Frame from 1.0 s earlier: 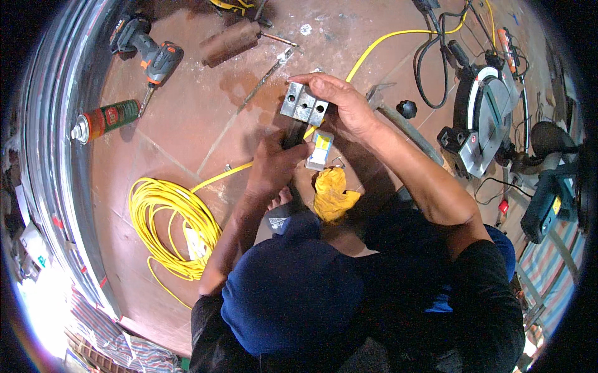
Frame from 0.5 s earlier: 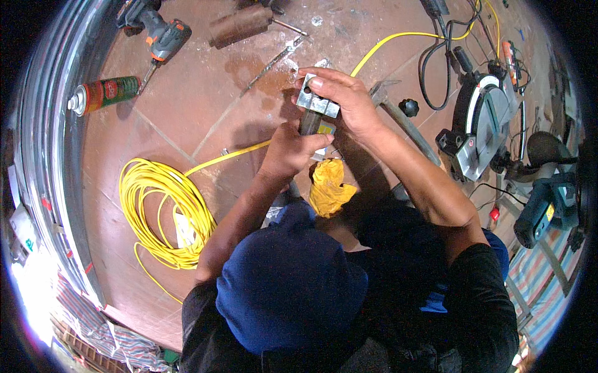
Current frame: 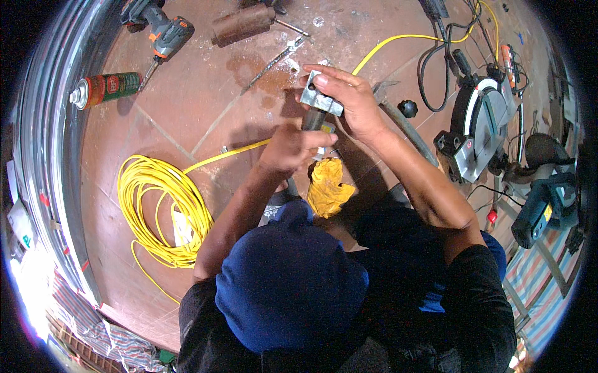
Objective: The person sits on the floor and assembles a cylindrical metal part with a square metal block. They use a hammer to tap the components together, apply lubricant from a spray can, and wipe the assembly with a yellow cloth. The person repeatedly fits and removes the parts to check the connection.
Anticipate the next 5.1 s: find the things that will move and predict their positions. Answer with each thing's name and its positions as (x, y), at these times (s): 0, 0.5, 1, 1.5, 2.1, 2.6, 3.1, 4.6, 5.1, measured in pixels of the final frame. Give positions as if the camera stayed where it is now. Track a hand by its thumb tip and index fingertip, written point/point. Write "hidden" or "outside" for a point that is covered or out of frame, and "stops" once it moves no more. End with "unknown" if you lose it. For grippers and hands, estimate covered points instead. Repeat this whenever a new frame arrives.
square metal block with holes: (321, 94) (322, 96) (377, 51) (358, 52) (339, 61) outside hidden outside outside
dark cylindrical metal part: (313, 122) (316, 122) (319, 144) (388, 113) (336, 132) (300, 159) (296, 149) (297, 122) (299, 127)
left hand: (327, 136)/(312, 137) (332, 139)/(316, 148) (330, 162)/(322, 132) (370, 130)/(371, 74) (331, 153)/(332, 108) (297, 182)/(295, 151) (297, 174)/(299, 149) (302, 139)/(299, 130) (304, 141)/(297, 136)
right hand: (318, 80)/(305, 74) (317, 79)/(304, 74) (392, 36)/(369, 35) (367, 46)/(349, 46) (351, 47)/(329, 43) outside outside/(369, 12) (385, 124)/(388, 118) (386, 122)/(387, 116)

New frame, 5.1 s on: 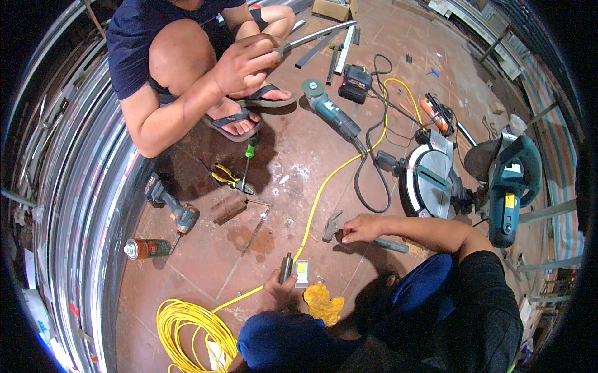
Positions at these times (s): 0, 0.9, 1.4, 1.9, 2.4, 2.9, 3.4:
dark cylindrical metal part: (286, 269) (280, 281) (322, 248) (324, 249) (327, 257) (233, 270) (220, 268)
left hand: (293, 278)/(288, 275) (294, 286)/(290, 286) (326, 261)/(322, 251) (315, 256)/(320, 256) (329, 272)/(323, 262) (241, 277)/(230, 272) (280, 285)/(272, 274)
right hand: (344, 243)/(348, 236) (344, 242)/(348, 237) (328, 256)/(319, 243) (332, 254)/(326, 241) (337, 256)/(331, 248) (351, 248)/(354, 242) (349, 246)/(351, 239)

